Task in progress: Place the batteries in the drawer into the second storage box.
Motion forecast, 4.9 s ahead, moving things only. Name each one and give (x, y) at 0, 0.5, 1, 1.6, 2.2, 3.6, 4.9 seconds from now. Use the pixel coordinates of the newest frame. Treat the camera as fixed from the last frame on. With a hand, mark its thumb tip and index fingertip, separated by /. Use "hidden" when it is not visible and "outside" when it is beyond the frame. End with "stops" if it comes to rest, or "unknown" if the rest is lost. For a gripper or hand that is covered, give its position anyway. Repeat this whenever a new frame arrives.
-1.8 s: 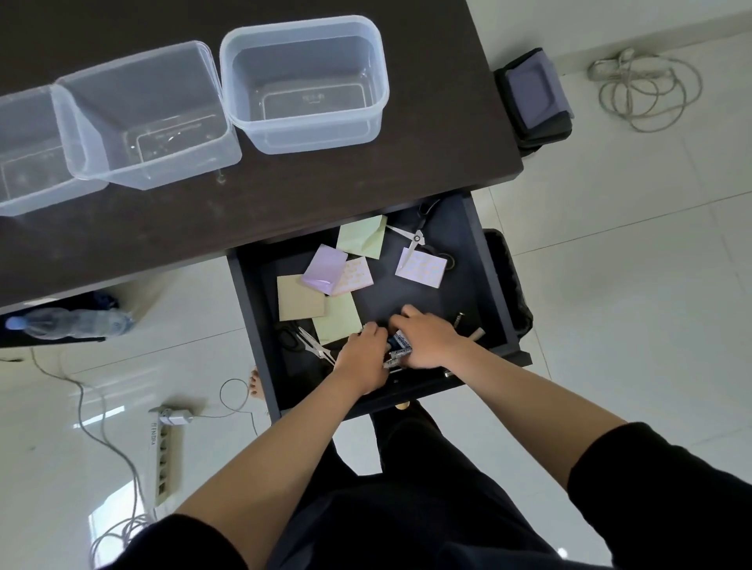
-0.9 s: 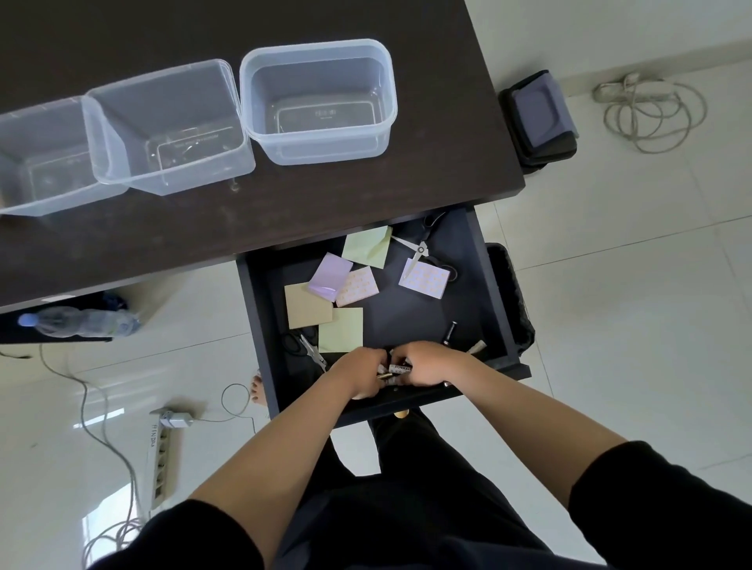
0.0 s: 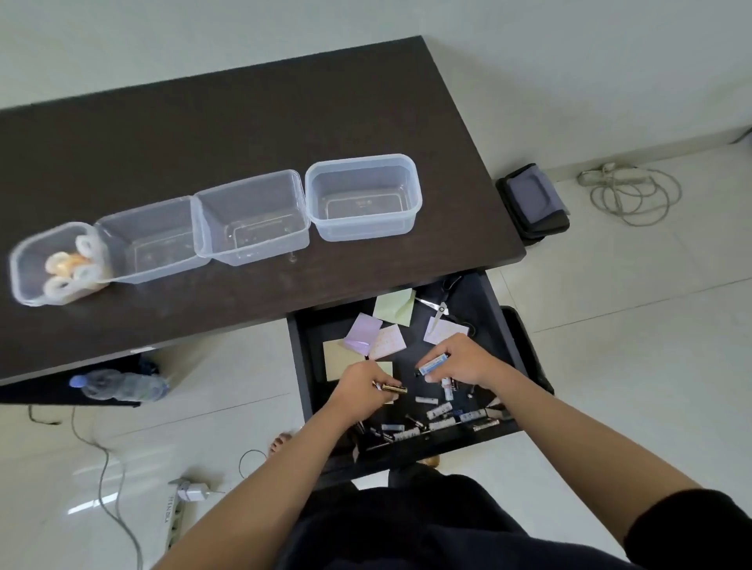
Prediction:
handful of batteries: (432, 365) (252, 270) (163, 220) (170, 242) stops
handful of dark batteries: (390, 388) (201, 301) (135, 249) (175, 263) stops
left hand: (395, 394)/(400, 382) (199, 306)/(202, 293) (101, 253)/(131, 250) (137, 258)/(153, 248) (371, 391)/(379, 381) (370, 418)/(384, 415) (402, 437)/(397, 404)
right hand: (431, 382)/(418, 370) (229, 290)/(220, 275) (147, 236)/(137, 225) (167, 235)/(161, 223) (425, 388)/(422, 382) (449, 391)/(438, 399) (446, 414)/(419, 391)

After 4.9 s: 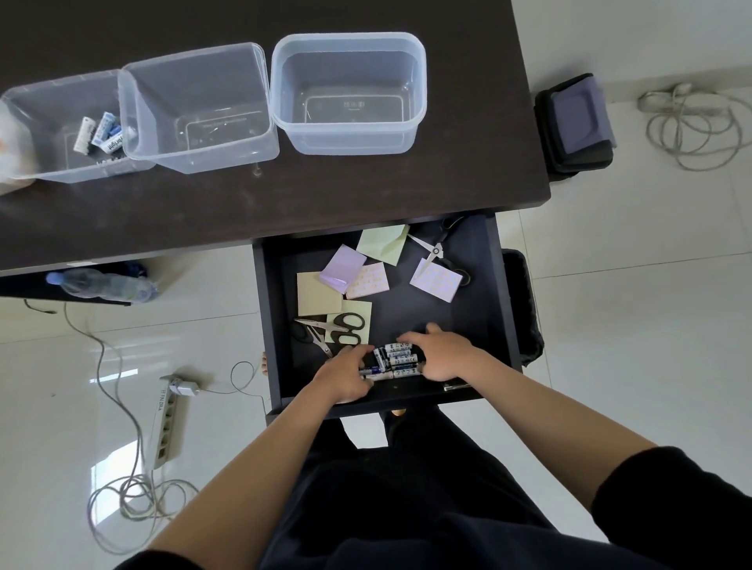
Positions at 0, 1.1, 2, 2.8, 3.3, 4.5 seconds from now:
handful of white batteries: (402, 355) (396, 369) (402, 364) (294, 257) (45, 87) hidden
handful of white batteries: (375, 364) (378, 376) (374, 375) (248, 256) (28, 117) hidden
left hand: (371, 381)/(372, 346) (376, 372)/(377, 374) (378, 379)/(378, 377) (251, 256)/(249, 264) (36, 121)/(36, 136) (187, 234)/(196, 220)
right hand: (421, 364)/(397, 336) (397, 377)/(399, 368) (396, 373)/(395, 375) (280, 259)/(276, 263) (26, 90)/(25, 86) (202, 215)/(195, 213)

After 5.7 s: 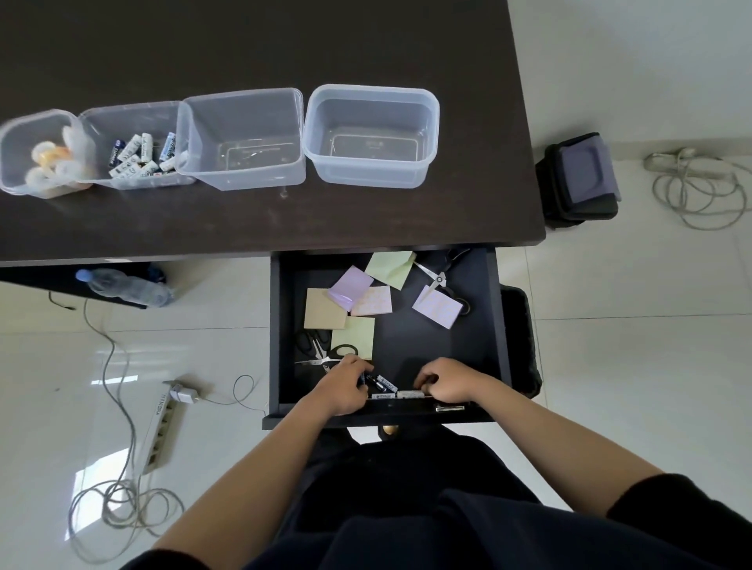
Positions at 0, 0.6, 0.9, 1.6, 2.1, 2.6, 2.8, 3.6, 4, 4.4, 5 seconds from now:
handful of dark batteries: hidden hidden hidden (363, 390) (364, 392) (361, 389) (363, 387) (361, 390) (358, 389) (357, 385) (340, 378)
bunch of black-handled scissors: (323, 356) (319, 351) (319, 338) (325, 357) (325, 357) (325, 345) stops
left hand: (364, 384)/(371, 367) (347, 376)/(361, 358) (335, 364)/(355, 345) (354, 391)/(364, 379) (354, 398)/(368, 371) (355, 390)/(356, 367) (355, 393)/(358, 374) (364, 398)/(365, 395) (365, 396)/(366, 396) (359, 388)/(363, 383) (336, 383)/(333, 392)
right hand: (429, 387)/(417, 389) (399, 393)/(383, 378) (398, 394)/(380, 381) (394, 394)/(375, 381) (390, 395)/(380, 387) (389, 395)/(380, 391) (390, 394)/(375, 387) (377, 394)/(378, 401) (376, 392)/(379, 400) (375, 393)/(378, 398) (370, 408)/(370, 406)

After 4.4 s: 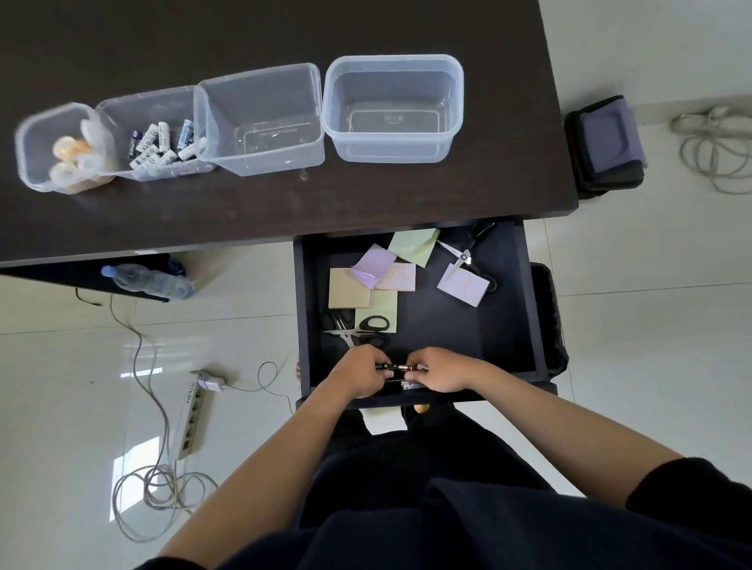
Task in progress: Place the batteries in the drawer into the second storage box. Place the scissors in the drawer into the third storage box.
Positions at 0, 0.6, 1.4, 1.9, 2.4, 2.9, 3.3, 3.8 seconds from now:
handful of dark batteries: (385, 367) (368, 360) (258, 250) (123, 122) hidden hidden hidden hidden
handful of batteries: (415, 370) (422, 371) (297, 237) (160, 109) hidden hidden hidden hidden
left hand: (388, 370)/(391, 365) (365, 365)/(362, 374) (265, 254)/(269, 265) (120, 127)/(128, 145) (131, 135)/(135, 107) (242, 234)/(254, 221) (359, 338)/(358, 318) (365, 362)/(348, 319)
right hand: (405, 374)/(407, 379) (402, 388)/(402, 386) (272, 240)/(276, 252) (144, 112)/(149, 120) (158, 112)/(152, 102) (258, 234)/(255, 231) (395, 338)/(393, 328) (475, 297)/(458, 242)

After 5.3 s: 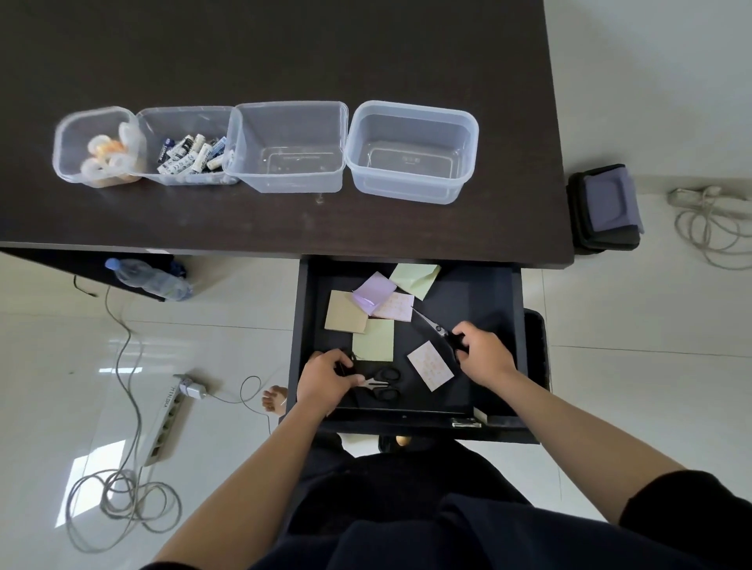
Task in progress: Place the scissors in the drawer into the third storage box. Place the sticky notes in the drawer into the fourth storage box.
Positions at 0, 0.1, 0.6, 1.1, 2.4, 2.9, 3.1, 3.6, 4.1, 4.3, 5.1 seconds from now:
black-handled scissors: (443, 333) (441, 333) (439, 338) (439, 346) (430, 350) (363, 275) (324, 205) (316, 141) (294, 134) (293, 152) (297, 158)
bunch of black-handled scissors: (370, 382) (371, 392) (391, 386) (393, 393) (395, 393) (342, 310) (281, 231) (313, 153) (306, 172) stops
left hand: (362, 375)/(351, 368) (356, 369)/(351, 368) (382, 388)/(393, 363) (381, 406)/(384, 379) (370, 399)/(376, 398) (296, 319)/(309, 320) (233, 242)/(248, 237) (260, 143)/(272, 152) (257, 163)/(239, 101) (256, 163)/(237, 104) (345, 314)/(355, 296)
right hand: (460, 351)/(454, 334) (459, 353)/(454, 336) (455, 356)/(450, 339) (454, 364)/(450, 347) (448, 371)/(442, 353) (381, 300)/(373, 275) (340, 236)/(337, 206) (326, 174)/(331, 146) (311, 149)/(310, 126) (315, 156)/(306, 140) (371, 311)/(369, 312)

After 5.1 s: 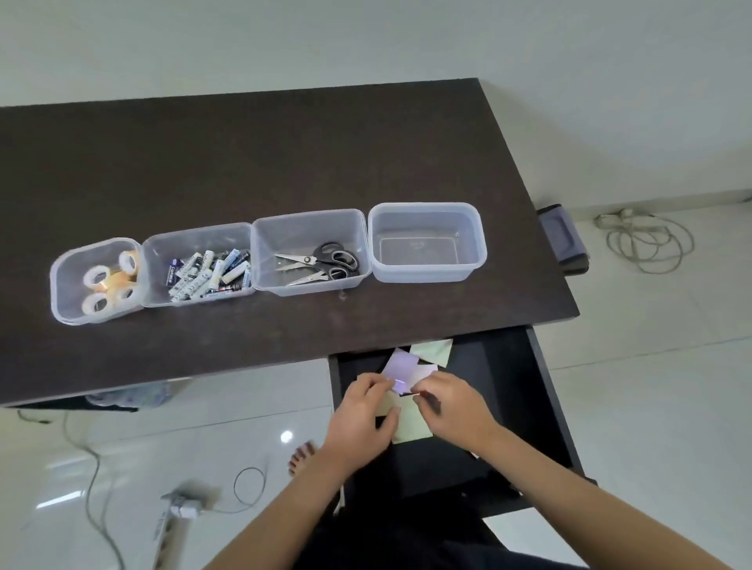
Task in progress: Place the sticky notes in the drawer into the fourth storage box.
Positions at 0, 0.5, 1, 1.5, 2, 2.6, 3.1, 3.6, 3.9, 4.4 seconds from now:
green sticky note pad: (432, 351) (425, 351) (452, 379) (459, 386) (470, 405) (435, 422) (440, 409) (393, 427) (358, 451) (350, 474)
tan sticky note pad: (374, 395) (374, 395) (374, 395) (374, 393) (393, 411) (421, 454) (435, 446) (401, 459) (371, 482) (365, 506)
purple sticky note pad: (399, 369) (409, 367) (432, 408) (462, 437) stops
yellow-green sticky note pad: (410, 421) (410, 421) (410, 421) (410, 421) (410, 421) (410, 421) (410, 421) (410, 421) (393, 436) (392, 441)
left hand: (396, 407)/(398, 384) (393, 379)/(394, 359) (412, 421)/(410, 394) (395, 416)/(399, 400) (389, 418)/(383, 393) (417, 447)/(426, 411) (430, 414)/(427, 393) (386, 442)/(386, 414) (349, 467)/(351, 437) (344, 490)/(341, 458)
right hand: (417, 397)/(413, 398) (437, 358)/(436, 344) (462, 398)/(462, 382) (471, 403)/(467, 380) (479, 420)/(476, 398) (457, 426)/(446, 408) (454, 430)/(455, 398) (439, 428)/(431, 413) (412, 452)/(406, 443) (400, 454)/(412, 417)

